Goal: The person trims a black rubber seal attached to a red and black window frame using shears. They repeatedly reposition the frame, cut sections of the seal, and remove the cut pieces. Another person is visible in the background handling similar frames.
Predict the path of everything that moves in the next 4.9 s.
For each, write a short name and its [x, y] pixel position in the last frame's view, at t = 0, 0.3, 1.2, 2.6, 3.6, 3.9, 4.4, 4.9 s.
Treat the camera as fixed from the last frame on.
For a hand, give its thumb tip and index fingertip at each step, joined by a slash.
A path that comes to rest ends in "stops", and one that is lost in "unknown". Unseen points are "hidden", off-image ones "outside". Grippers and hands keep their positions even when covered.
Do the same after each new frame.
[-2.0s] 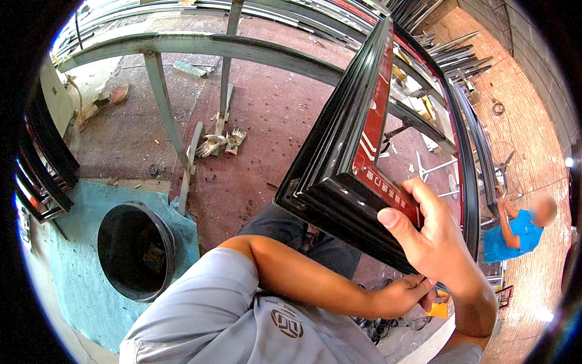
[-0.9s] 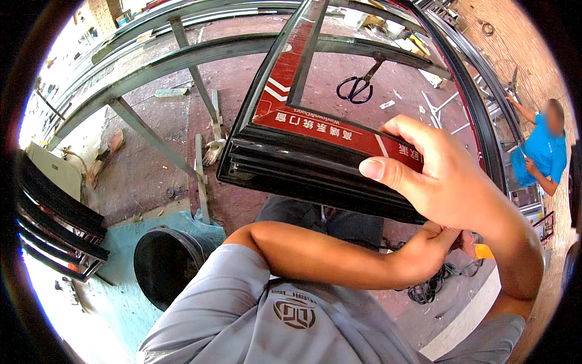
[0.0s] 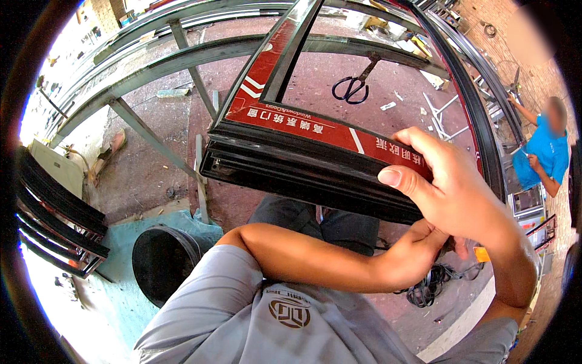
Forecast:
red and black window frame: [373, 146] [376, 144] [429, 169] stops
black-handled shears: [357, 81] [357, 81] [357, 81] [357, 81] hidden hidden hidden [417, 248]
black rubber seal strip: [446, 240] [459, 240] [410, 225] [497, 219] [479, 204] [488, 211] [491, 208] [487, 205]
left hand: [453, 219]/[462, 247] [454, 217]/[463, 244] [440, 247]/[439, 260] [398, 187]/[416, 97] [495, 215]/[482, 199] [491, 227]/[482, 219] [498, 235]/[489, 225] [499, 220]/[487, 209]
right hand: [384, 178]/[398, 147] [393, 181]/[403, 146] [432, 269]/[429, 251] [500, 225]/[503, 211] [438, 238]/[441, 232] [363, 188]/[369, 182] [350, 150]/[358, 148] [366, 245]/[367, 247]

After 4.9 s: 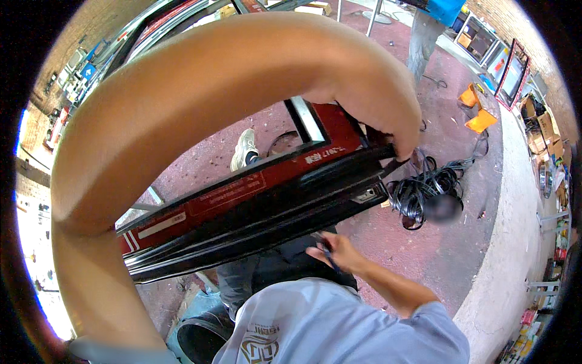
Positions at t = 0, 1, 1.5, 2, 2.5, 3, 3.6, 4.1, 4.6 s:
black-handled shears: [327, 250] [442, 248] [447, 252] [455, 258] [468, 264] [495, 292] [409, 265] [353, 270] [390, 263]
black rubber seal strip: [364, 157] [357, 160] [358, 159] [360, 161] [361, 163] [204, 295] [204, 295] [156, 260] [145, 276]
left hand: [412, 157]/[385, 146] [405, 167]/[393, 152] [413, 174]/[394, 154] [405, 168]/[395, 150] [404, 172]/[397, 151] [416, 179]/[406, 157] [282, 331]/[306, 303] [236, 264]/[240, 246] [239, 290]/[232, 282]
right hand: [308, 251]/[317, 246] [353, 267]/[365, 266] [356, 267]/[369, 263] [356, 264]/[369, 261] [359, 260]/[375, 263] [388, 255]/[380, 256] [399, 229]/[384, 249] [358, 228]/[354, 253] [344, 251]/[344, 264]

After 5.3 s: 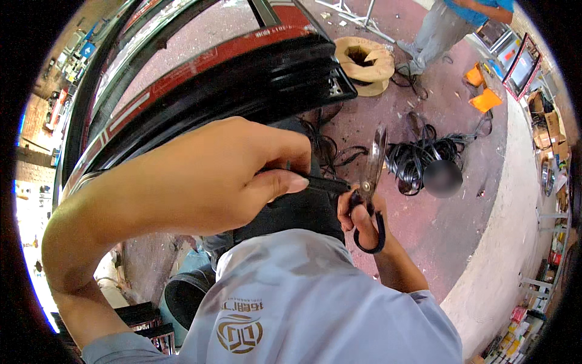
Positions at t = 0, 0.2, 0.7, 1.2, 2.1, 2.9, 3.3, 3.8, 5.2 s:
black-handled shears: [367, 193] [364, 192] [364, 185] [337, 181] [314, 185] [311, 186] stops
black rubber seal strip: [318, 183] [323, 146] [283, 84] [218, 86] [192, 98] [182, 107] [179, 108] [177, 104] [185, 116]
left hand: [290, 192]/[285, 183] [296, 159]/[297, 152] [289, 110]/[292, 98] [238, 106]/[248, 93] [212, 114]/[223, 99] [201, 129]/[214, 109] [200, 129]/[213, 115] [196, 126]/[209, 111] [209, 142]/[213, 131]
right hand: [351, 206]/[342, 213] [357, 224]/[340, 218] [380, 243]/[341, 217] [358, 248]/[335, 219] [342, 258]/[326, 226] [333, 256]/[321, 225] [332, 258]/[319, 224] [311, 251]/[317, 220] [307, 253]/[313, 219]

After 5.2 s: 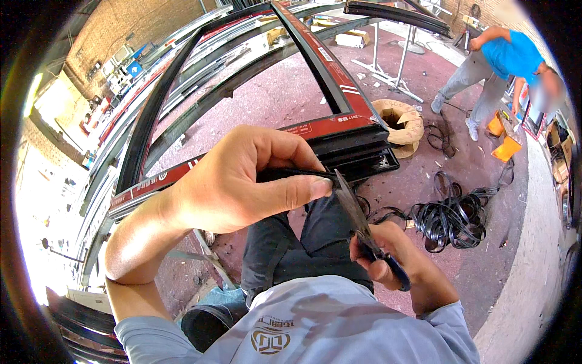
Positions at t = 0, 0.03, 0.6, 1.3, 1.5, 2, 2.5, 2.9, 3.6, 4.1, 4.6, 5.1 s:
left hand: [326, 194]/[318, 187] [327, 194]/[319, 187] [328, 194]/[317, 191] [326, 197]/[317, 192] [325, 196]/[317, 194] [325, 196]/[314, 194] [325, 194]/[315, 192] [322, 196]/[311, 193] [319, 199]/[305, 196] [310, 198]/[299, 193] stops
right hand: [369, 273]/[363, 259] [369, 273]/[363, 259] [385, 272]/[364, 262] [368, 276]/[362, 262] [367, 276]/[362, 261] [378, 277]/[360, 262] [362, 277]/[361, 262] [366, 273]/[362, 264] [376, 276]/[359, 263] [374, 276]/[358, 260] [355, 275]/[357, 261] [354, 274]/[358, 262]

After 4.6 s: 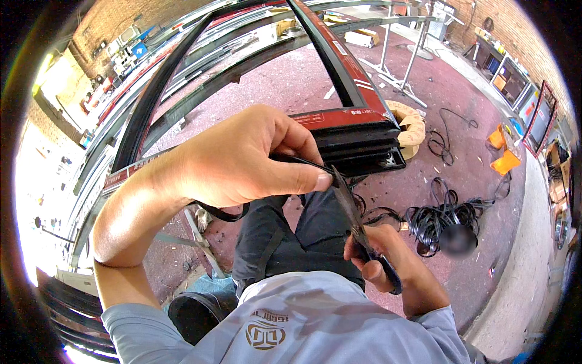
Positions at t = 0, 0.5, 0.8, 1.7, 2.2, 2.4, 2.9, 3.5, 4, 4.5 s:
black-handled shears: [360, 233] [359, 232] [360, 233] [370, 227] [397, 216] [404, 215] [413, 208] [411, 202] [406, 201] [403, 203]
black rubber seal strip: [301, 161] [301, 160] [299, 159] [305, 160] [346, 157] [365, 153] [364, 124] [374, 124] [367, 125] [368, 125]
left hand: [319, 190]/[307, 183] [324, 190]/[309, 184] [323, 189]/[311, 181] [329, 184]/[324, 179] [340, 164]/[346, 157] [354, 155]/[368, 140] [368, 129]/[365, 121] [375, 133]/[366, 121] stops
right hand: [358, 271]/[357, 258] [357, 271]/[357, 259] [358, 269]/[358, 259] [362, 260]/[361, 256] [409, 244]/[372, 246] [417, 239]/[376, 245] [425, 225]/[387, 235] [423, 216]/[387, 228] [418, 215]/[383, 228] [414, 213]/[381, 228]

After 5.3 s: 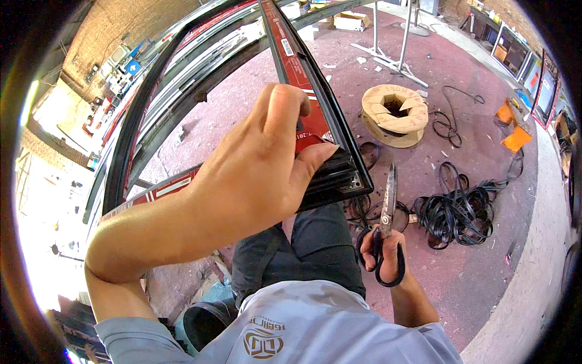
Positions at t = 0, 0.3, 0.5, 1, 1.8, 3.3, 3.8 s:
red and black window frame: [216, 116] [218, 117] [219, 120] [217, 124] [226, 169] [234, 167] [231, 161]
black-handled shears: [386, 224] [383, 223] [381, 224] [377, 224] [367, 218] [353, 228] [349, 230]
black rubber seal strip: [318, 153] [316, 156] [313, 156] [305, 165] [258, 181] [218, 191] [192, 195]
left hand: [325, 148]/[298, 112] [323, 162]/[287, 129] [327, 158]/[288, 139] [304, 163]/[274, 149] [252, 185]/[224, 160] [196, 203]/[183, 173] [163, 190]/[163, 183]
right hand: [395, 239]/[364, 250] [392, 239]/[361, 250] [392, 239]/[361, 251] [385, 237]/[357, 251] [373, 226]/[352, 244] [362, 221]/[343, 243] [360, 217]/[340, 241]

